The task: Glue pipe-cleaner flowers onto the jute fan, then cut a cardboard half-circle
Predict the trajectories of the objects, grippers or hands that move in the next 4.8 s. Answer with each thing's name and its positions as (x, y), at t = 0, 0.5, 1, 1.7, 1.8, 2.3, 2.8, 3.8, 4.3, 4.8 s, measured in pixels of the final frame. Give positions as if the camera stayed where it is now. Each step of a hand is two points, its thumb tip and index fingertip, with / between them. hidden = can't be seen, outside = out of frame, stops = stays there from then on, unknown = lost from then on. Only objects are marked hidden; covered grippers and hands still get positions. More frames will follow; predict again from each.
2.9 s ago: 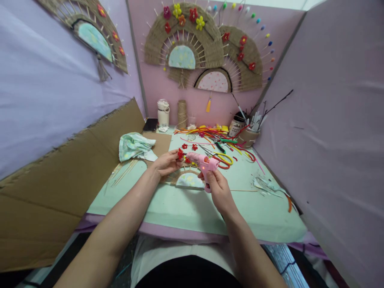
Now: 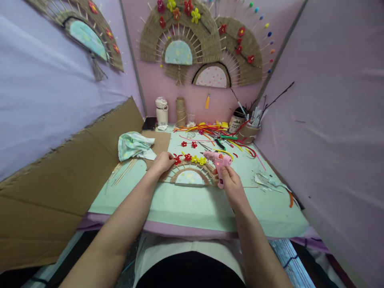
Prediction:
pink hot glue gun: (221, 162) (225, 161) (235, 160) (242, 159) (245, 159) (269, 158) (267, 163) (262, 172) stops
red pipe-cleaner flower: (177, 160) (177, 160) (178, 160) (177, 159) (177, 159) (177, 159) (177, 159) (181, 146) (188, 134) (189, 126)
jute fan with red and yellow flowers: (190, 170) (190, 170) (190, 170) (190, 170) (190, 170) (190, 170) (190, 170) (194, 159) (198, 148) (194, 144)
left hand: (174, 160)/(174, 163) (174, 154)/(173, 153) (176, 158)/(177, 158) (174, 150)/(173, 150) (174, 149)/(173, 149) (173, 148)/(173, 148) (168, 154)/(169, 156) (169, 148)/(169, 143) (172, 144)/(167, 142) (187, 151)/(186, 149)
right hand: (221, 165)/(215, 172) (225, 164)/(217, 168) (235, 164)/(226, 166) (242, 164)/(232, 165) (245, 164)/(234, 165) (266, 159)/(267, 158) (241, 163)/(243, 160) (217, 151)/(218, 155) (226, 145)/(226, 148) (225, 144)/(224, 148)

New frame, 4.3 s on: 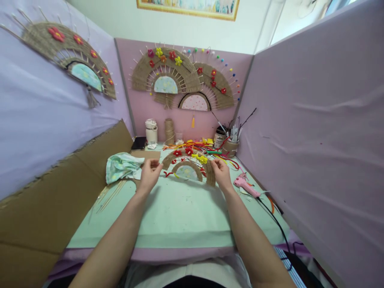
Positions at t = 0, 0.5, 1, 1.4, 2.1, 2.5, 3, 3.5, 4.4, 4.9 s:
red pipe-cleaner flower: (177, 153) (178, 146) (158, 142) (147, 141) (169, 146) (172, 146) (171, 146) (172, 145) (166, 149) (155, 147)
jute fan with red and yellow flowers: (187, 166) (183, 162) (169, 156) (163, 152) (175, 159) (176, 160) (175, 161) (177, 160) (174, 160) (170, 157)
left hand: (163, 163)/(158, 161) (177, 169)/(176, 167) (163, 164)/(165, 162) (158, 162)/(159, 159) (172, 167)/(171, 161) (173, 167)/(171, 161) (174, 168)/(173, 162) (174, 169)/(175, 164) (169, 167)/(170, 166) (164, 166)/(165, 164)
right hand: (211, 161)/(212, 163) (211, 160)/(210, 164) (226, 157)/(223, 159) (215, 159)/(215, 167) (194, 152)/(197, 147) (195, 150)/(196, 149) (197, 149)/(196, 152) (197, 150)/(196, 151) (205, 153)/(204, 157) (196, 163)/(195, 164)

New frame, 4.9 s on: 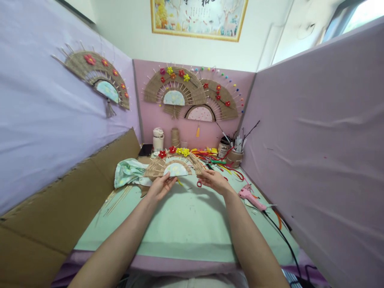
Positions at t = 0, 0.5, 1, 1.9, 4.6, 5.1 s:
red pipe-cleaner flower: (162, 154) (171, 156) (175, 164) (175, 173) (174, 186) (174, 186)
jute fan with red and yellow flowers: (176, 164) (184, 165) (189, 175) (189, 185) (186, 197) (186, 197)
left hand: (170, 173)/(171, 171) (169, 170)/(174, 168) (166, 176)/(168, 174) (167, 183)/(166, 179) unknown
right hand: (201, 171)/(199, 173) (208, 173)/(207, 174) (216, 185)/(215, 185) (217, 182)/(214, 181) (214, 188)/(211, 189) (214, 189)/(211, 190)

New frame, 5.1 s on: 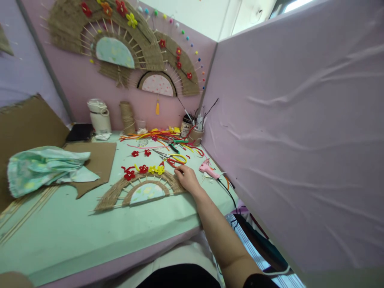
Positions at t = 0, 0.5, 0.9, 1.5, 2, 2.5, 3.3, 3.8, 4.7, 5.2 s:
pink pipe cleaner: (145, 147) (145, 147) (145, 147) (145, 147) (148, 119) (174, 109) (163, 132) hidden hidden hidden
right hand: (176, 170)/(173, 171) (176, 154)/(174, 157) (166, 144)/(164, 144) (160, 143)/(158, 143) (158, 135)/(158, 137) (169, 124)/(169, 124) (165, 148)/(169, 148) (172, 146)/(176, 145) unknown

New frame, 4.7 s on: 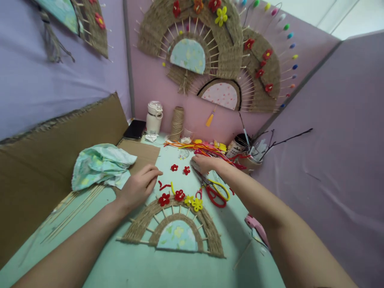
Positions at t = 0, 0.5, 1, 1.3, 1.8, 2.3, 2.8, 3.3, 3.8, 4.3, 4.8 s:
small bunch of white flower stamens: (184, 154) (184, 154) (196, 119) (190, 126) hidden hidden hidden hidden hidden hidden hidden
left hand: (156, 176)/(163, 175) (158, 178)/(164, 178) (156, 178)/(164, 178) (157, 179)/(165, 180) (159, 181)/(166, 182) (159, 182)/(167, 183) (160, 184)/(168, 184) (159, 181)/(164, 177) (159, 182)/(163, 175) (166, 191)/(167, 185) (165, 190)/(165, 183)

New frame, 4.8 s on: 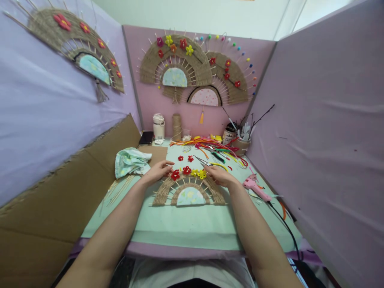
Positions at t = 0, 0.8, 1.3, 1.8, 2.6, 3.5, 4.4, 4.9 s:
red pipe-cleaner flower: (175, 174) (180, 161) (180, 165) (180, 167) (129, 136) (178, 151) (182, 150) (247, 129)
jute fan with red and yellow flowers: (190, 188) (192, 173) (193, 177) (193, 182) (149, 136) (188, 159) (195, 155) (255, 143)
left hand: (175, 166)/(174, 165) (176, 172)/(177, 169) (176, 175)/(178, 173) (177, 177)/(178, 176) (134, 147)/(132, 147) (175, 159)/(174, 158) (172, 159)/(169, 151) (170, 159)/(168, 152)
right hand: (202, 167)/(205, 173) (207, 163)/(212, 160) (216, 156)/(209, 157) (206, 177)/(205, 174) (217, 155)/(216, 160) (204, 150)/(206, 145) (204, 143)/(204, 142) (273, 132)/(275, 133)

